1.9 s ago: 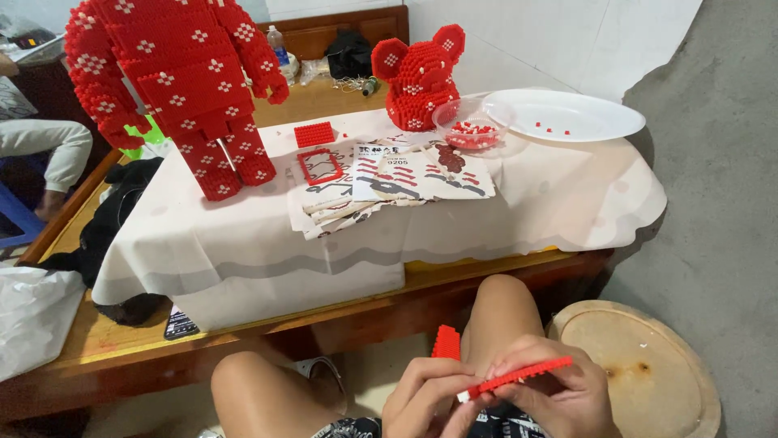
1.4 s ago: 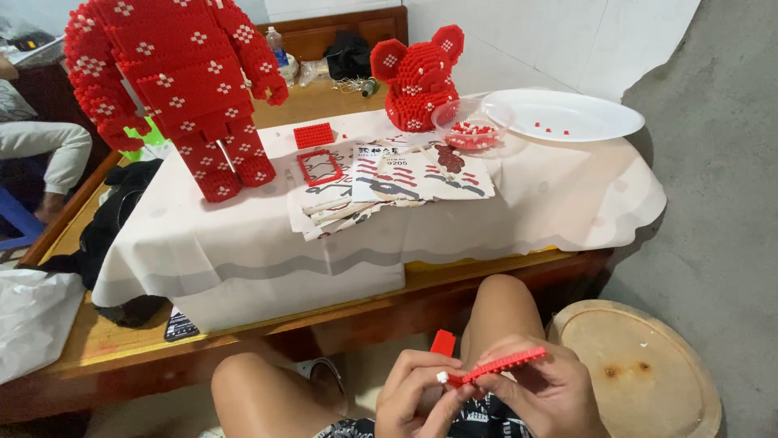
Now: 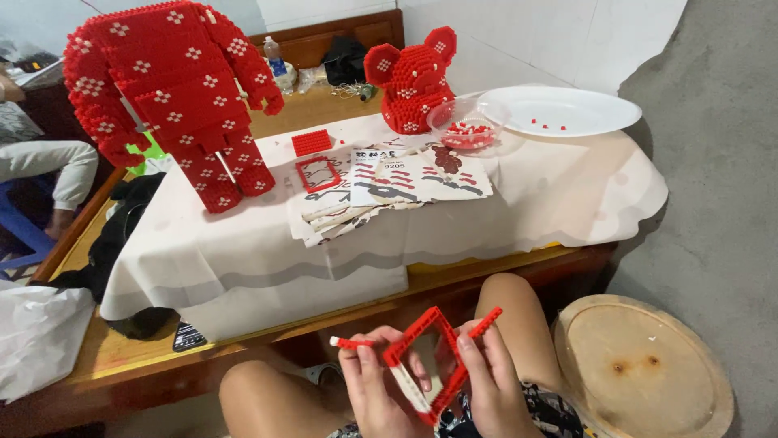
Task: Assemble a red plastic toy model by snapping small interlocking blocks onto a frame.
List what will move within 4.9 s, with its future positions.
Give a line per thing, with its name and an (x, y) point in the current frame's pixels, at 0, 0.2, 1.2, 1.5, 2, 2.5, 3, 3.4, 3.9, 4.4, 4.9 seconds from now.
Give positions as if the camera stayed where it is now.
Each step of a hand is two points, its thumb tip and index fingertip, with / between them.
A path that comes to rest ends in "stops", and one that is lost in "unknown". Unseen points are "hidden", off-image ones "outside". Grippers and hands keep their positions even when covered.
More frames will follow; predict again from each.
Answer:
red rectangular block frame with a white section: (427, 365) (447, 383) (405, 393) (408, 393) (430, 400) (438, 400) (444, 401) stops
long red block strip: (484, 324) (491, 322) (549, 345) (523, 335) (480, 369) (468, 363) stops
short red block strip: (355, 343) (367, 346) (351, 332) (351, 334) (364, 354) (378, 352) (385, 354) stops
tiny white block: (334, 341) (352, 336) (342, 316) (342, 317) (347, 337) (360, 335) (367, 336) stops
left hand: (362, 348)/(374, 342) (371, 351)/(389, 353) (348, 336)/(369, 337) (347, 338)/(368, 341) (360, 359)/(386, 365) (381, 361)/(397, 367) (389, 365)/(403, 369) stops
right hand: (465, 336)/(451, 341) (474, 342)/(461, 352) (521, 355)/(505, 336) (538, 350)/(513, 308) (484, 369)/(482, 349) (476, 363)/(473, 346) (484, 373)/(480, 352) (480, 368)/(476, 354) stops

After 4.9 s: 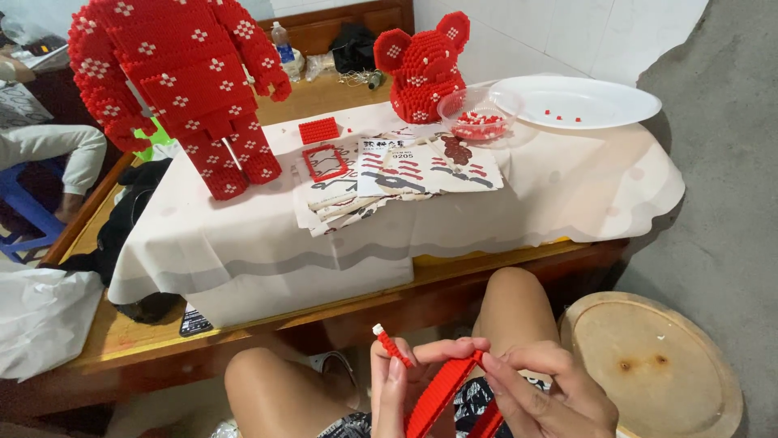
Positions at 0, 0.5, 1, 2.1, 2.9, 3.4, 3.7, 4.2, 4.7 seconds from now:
red rectangular block frame with a white section: (455, 400) (456, 402) (453, 399) (447, 395) (455, 385) (470, 391) (471, 396) (430, 374) (434, 379)
short red block strip: (394, 348) (393, 351) (389, 354) (384, 347) (411, 310) (408, 323) (412, 330) (370, 315) (370, 326)
tiny white block: (378, 328) (376, 333) (375, 337) (373, 331) (408, 295) (400, 307) (404, 313) (361, 299) (356, 309)
left hand: (395, 363)/(416, 359) (399, 362)/(412, 373) (398, 369)/(407, 377) (394, 357)/(401, 376) (408, 313)/(425, 324) (417, 333)/(423, 347) (422, 342)/(428, 354) (368, 315)/(392, 323) (372, 334)/(386, 336)
right hand: (490, 364)/(488, 355) (487, 361)/(486, 356) (486, 361)/(480, 355) (481, 356)/(465, 343) (497, 337)/(465, 376) (493, 339)/(466, 360) (494, 340)/(468, 372) (482, 344)/(437, 373) (480, 350)/(448, 355)

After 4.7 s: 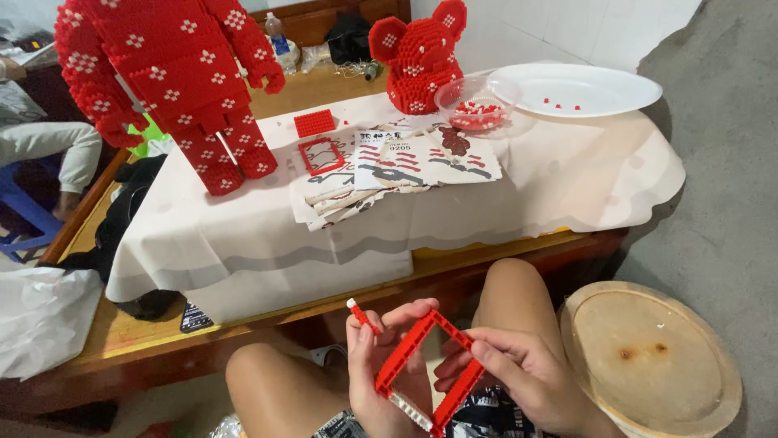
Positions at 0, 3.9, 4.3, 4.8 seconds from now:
red rectangular block frame with a white section: (430, 372) outside outside outside
short red block strip: (365, 320) hidden outside outside
tiny white block: (350, 303) outside outside hidden
left hand: (367, 328)/(382, 329) outside outside outside
right hand: (476, 342)/(445, 347) outside outside outside

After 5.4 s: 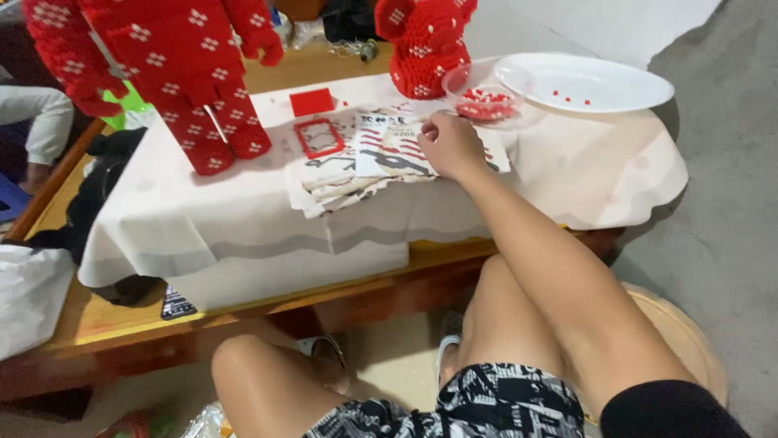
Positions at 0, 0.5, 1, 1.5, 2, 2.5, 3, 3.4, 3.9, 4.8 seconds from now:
right hand: (425, 137)/(425, 135) (530, 360)/(520, 355) outside outside outside outside outside outside outside outside

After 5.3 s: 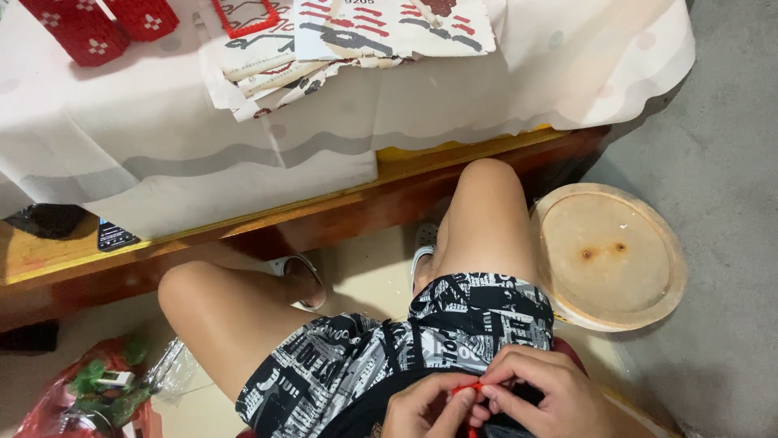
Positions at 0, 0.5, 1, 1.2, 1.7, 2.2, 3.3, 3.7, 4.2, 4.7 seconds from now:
red rectangular block frame with a white section: (472, 431) (472, 429) (475, 437) (467, 435) (396, 370) (397, 299) (414, 306) (421, 341) (420, 359) (423, 359)
short red block strip: (466, 388) (468, 385) (463, 385) (483, 366) (500, 334) (485, 314) (463, 268) (476, 293) (468, 320) (468, 315)
left hand: (474, 390)/(482, 384) (474, 388)/(482, 381) (471, 383)/(472, 388) (472, 384)/(474, 375) (406, 358)/(420, 335) (320, 283)/(392, 218) (380, 316)/(405, 244) (367, 312)/(406, 286) (429, 366)/(452, 308) (446, 363)/(468, 311)
right hand: (483, 389)/(485, 390) (484, 384)/(488, 385) (479, 393)/(474, 388) (501, 381)/(492, 367) (518, 337)/(518, 333) (481, 324)/(478, 309) (469, 280)/(460, 265) (479, 305)/(486, 271) (473, 331)/(475, 299) (476, 327)/(480, 301)

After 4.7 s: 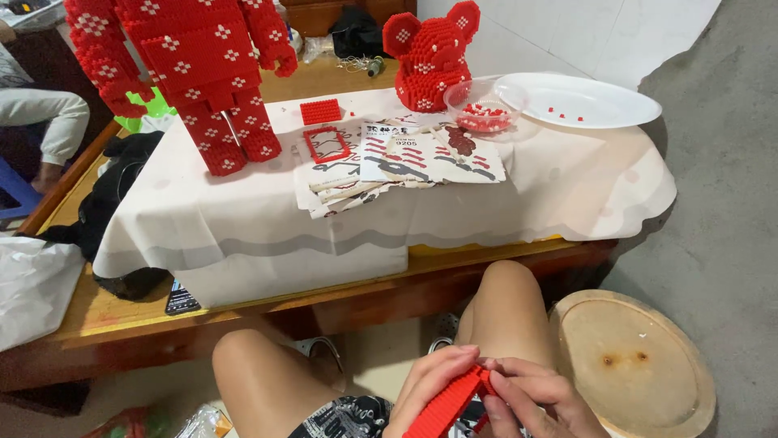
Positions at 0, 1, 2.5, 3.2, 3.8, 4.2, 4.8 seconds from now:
left hand: (470, 390)/(484, 360) (476, 395)/(485, 369) (467, 417)/(483, 371) (445, 423)/(474, 363) (435, 416)/(470, 365) (451, 421)/(481, 367) (460, 424)/(472, 361)
right hand: (494, 395)/(496, 370) (488, 395)/(491, 369) (484, 396)/(489, 373) (488, 386)/(481, 363) (490, 388)/(474, 380) (486, 387)/(486, 390) (486, 387)/(486, 383)

